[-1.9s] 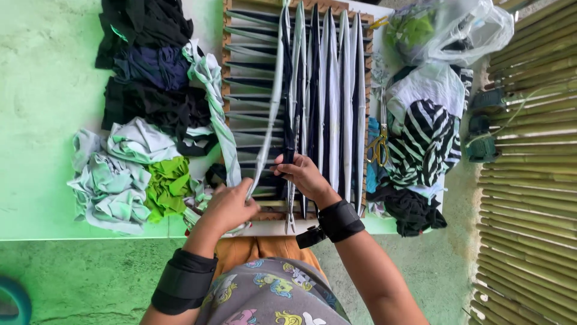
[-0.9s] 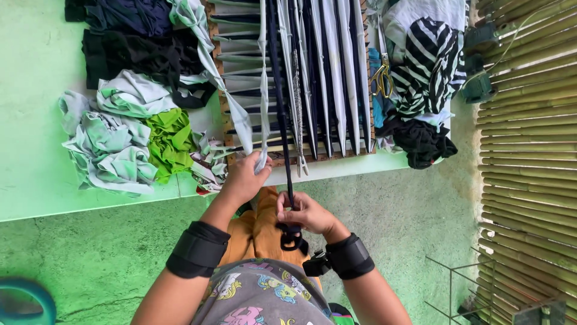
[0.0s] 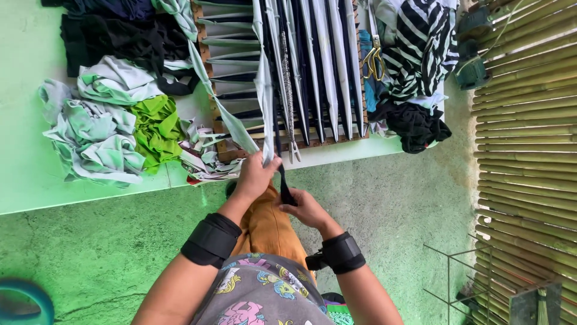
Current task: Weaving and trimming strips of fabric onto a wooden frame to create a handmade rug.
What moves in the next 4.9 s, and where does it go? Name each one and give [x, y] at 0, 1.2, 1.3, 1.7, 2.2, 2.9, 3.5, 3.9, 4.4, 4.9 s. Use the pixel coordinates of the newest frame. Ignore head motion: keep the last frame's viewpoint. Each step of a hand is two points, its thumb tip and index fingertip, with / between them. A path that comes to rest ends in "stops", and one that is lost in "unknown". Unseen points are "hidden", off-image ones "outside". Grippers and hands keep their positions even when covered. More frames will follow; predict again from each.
white fabric strip: [268, 135] [263, 115] [254, 116] [277, 139] [268, 136] [266, 138] [274, 144] [250, 153] [243, 147] [234, 131]
navy fabric strip: [279, 158] [284, 137] [292, 134] [300, 134] [274, 150] [279, 133] [284, 148] [276, 148] [274, 135] [272, 136]
left hand: [279, 159]/[275, 161] [268, 132]/[271, 134] [258, 131]/[263, 133] [281, 167]/[284, 174] [281, 159]/[276, 164] [277, 159]/[277, 161] [283, 169]/[277, 175] [283, 169]/[275, 173] [265, 170]/[265, 172] [263, 148]/[262, 148]
right hand: [280, 207]/[278, 204] [274, 165]/[278, 165] [289, 157]/[287, 156] [305, 157]/[303, 149] [289, 204]/[282, 202] [281, 152]/[284, 152] [289, 177]/[294, 176] [282, 184]/[281, 181] [282, 159]/[273, 149] [281, 156]/[275, 150]

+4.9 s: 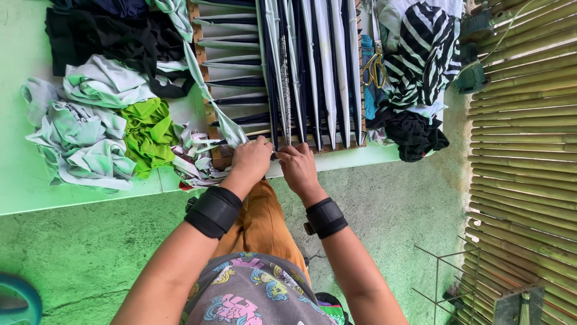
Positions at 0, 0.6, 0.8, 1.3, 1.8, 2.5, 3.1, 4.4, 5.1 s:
white fabric strip: [234, 134] [234, 132] [234, 131] [228, 132] [227, 135] [229, 133] [231, 125] outside outside
navy fabric strip: [274, 140] [275, 140] [275, 139] [273, 139] [272, 143] [270, 154] [262, 160] outside outside
white clothespin: [293, 161] [293, 161] [293, 161] [293, 161] [290, 167] [275, 167] hidden [272, 135] [272, 135]
left hand: [264, 152]/[263, 152] [271, 158]/[267, 159] [270, 154]/[265, 158] [261, 142]/[259, 141] [264, 142]/[259, 143] [267, 144]/[260, 145] [252, 176]/[242, 166] outside outside
right hand: [282, 161]/[277, 154] [284, 162]/[276, 154] [285, 161]/[276, 155] [288, 161]/[286, 152] [285, 174]/[300, 179] [273, 174]/[282, 174] [266, 164]/[265, 149] outside outside

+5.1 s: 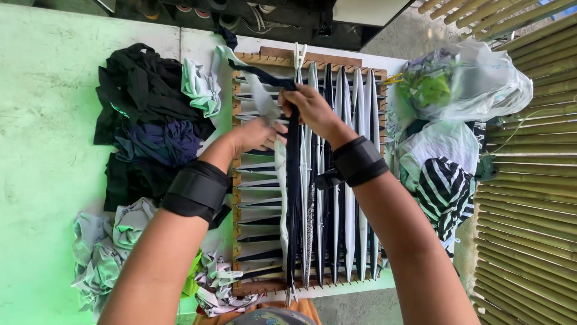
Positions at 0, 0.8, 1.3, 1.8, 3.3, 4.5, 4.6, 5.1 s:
white fabric strip: [280, 162] [271, 109] [273, 92] [275, 88] [282, 88] [284, 89] [283, 84] [237, 57]
navy fabric strip: [294, 144] [298, 98] [283, 92] [285, 97] [287, 89] [289, 97] stops
left hand: [277, 136]/[283, 138] [278, 21]/[278, 36] [287, 39]/[277, 45] [287, 39]/[288, 46] [290, 64]/[283, 66] [280, 65]/[276, 58] [278, 59]/[274, 51] [265, 48]/[268, 28]
right hand: [288, 93]/[281, 102] [300, 9]/[296, 17] [290, 37]/[297, 36] [274, 58]/[277, 61] [290, 49]/[295, 41] [286, 66]/[290, 57] stops

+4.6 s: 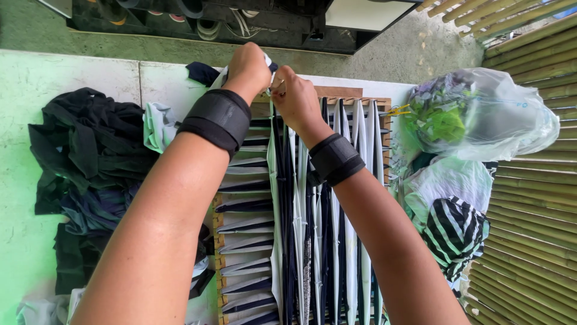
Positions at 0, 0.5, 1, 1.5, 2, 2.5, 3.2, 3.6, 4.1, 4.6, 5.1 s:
white fabric strip: [271, 108] [214, 87] [244, 71] [249, 79] [248, 76] [250, 108] [294, 288] [281, 292] [273, 284] [275, 275] [275, 275]
navy fabric strip: [277, 126] [277, 128] [246, 59] [244, 64] [243, 61] [279, 137] [316, 216] [295, 225] [286, 274] [265, 267] [260, 284]
white clothespin: hidden hidden hidden [287, 90] [270, 88] [274, 94] [274, 94] [274, 94] hidden hidden hidden
left hand: [265, 79]/[260, 69] [249, 75]/[251, 49] [259, 103]/[260, 105] [261, 115]/[262, 120] [260, 115]/[261, 118] [239, 112]/[225, 99] [268, 311]/[266, 301] outside/[277, 321] [268, 301]/[258, 280] [270, 285]/[269, 283] [262, 295]/[260, 287]
right hand: [274, 94]/[279, 82] [272, 90]/[278, 82] [271, 88]/[277, 79] [279, 70]/[298, 76] [263, 67]/[277, 70] [283, 135]/[292, 128] [322, 222]/[314, 229] [302, 251]/[293, 255] [285, 316]/[288, 321] [291, 318]/[287, 320] outside/[284, 312]

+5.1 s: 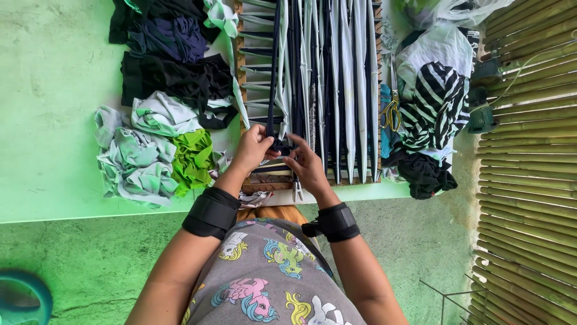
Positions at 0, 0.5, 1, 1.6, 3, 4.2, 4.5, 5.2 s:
white fabric strip: [282, 104] [251, 130] [277, 126] [293, 134] [296, 118] [258, 119] [266, 111] [273, 136]
navy fabric strip: [270, 117] [277, 139] [307, 132] [303, 126] [306, 108] [268, 118] [276, 135] [301, 117]
left hand: [271, 136]/[270, 132] [274, 144]/[276, 143] [280, 153]/[278, 143] [292, 164]/[292, 170] [271, 141]/[276, 111] [254, 105]/[251, 101] [265, 121]/[269, 116] [278, 173]/[274, 172]
right hand: [285, 159]/[289, 141] [276, 199]/[277, 195] [311, 172]/[319, 174] [297, 148]/[298, 154] [320, 140]/[313, 144] [259, 157]/[261, 157] [284, 156]/[289, 137] [291, 164]/[291, 159]

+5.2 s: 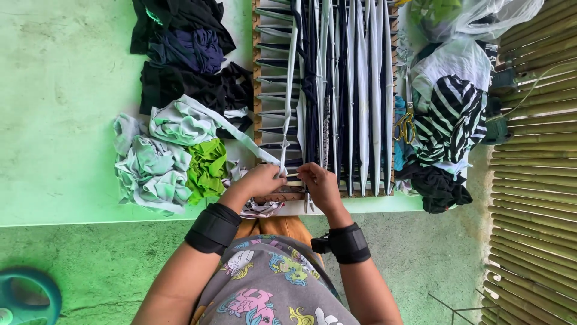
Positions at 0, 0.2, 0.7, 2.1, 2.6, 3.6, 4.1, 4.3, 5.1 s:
white fabric strip: [284, 149] [291, 156] [257, 149] [265, 125] stops
navy fabric strip: [311, 126] [313, 125] [313, 99] stops
bunch of black fabric strips: [194, 88] [194, 88] [194, 88] [203, 90] [230, 95] [230, 114] [228, 114] [232, 118] [258, 141]
left hand: [287, 182]/[283, 181] [284, 186]/[288, 187] [257, 178]/[254, 161] [234, 93]/[227, 80] [283, 142]/[285, 137] [237, 142]/[235, 120] [198, 100]/[206, 98] [208, 101]/[216, 98] [247, 159]/[246, 143]
right hand: [301, 174]/[301, 170] [303, 163]/[296, 163] [297, 153]/[299, 154] [288, 140]/[289, 140] [280, 147]/[281, 124] [296, 140]/[300, 136] [359, 121]/[356, 132] [337, 134]/[335, 138] [316, 167]/[316, 160]

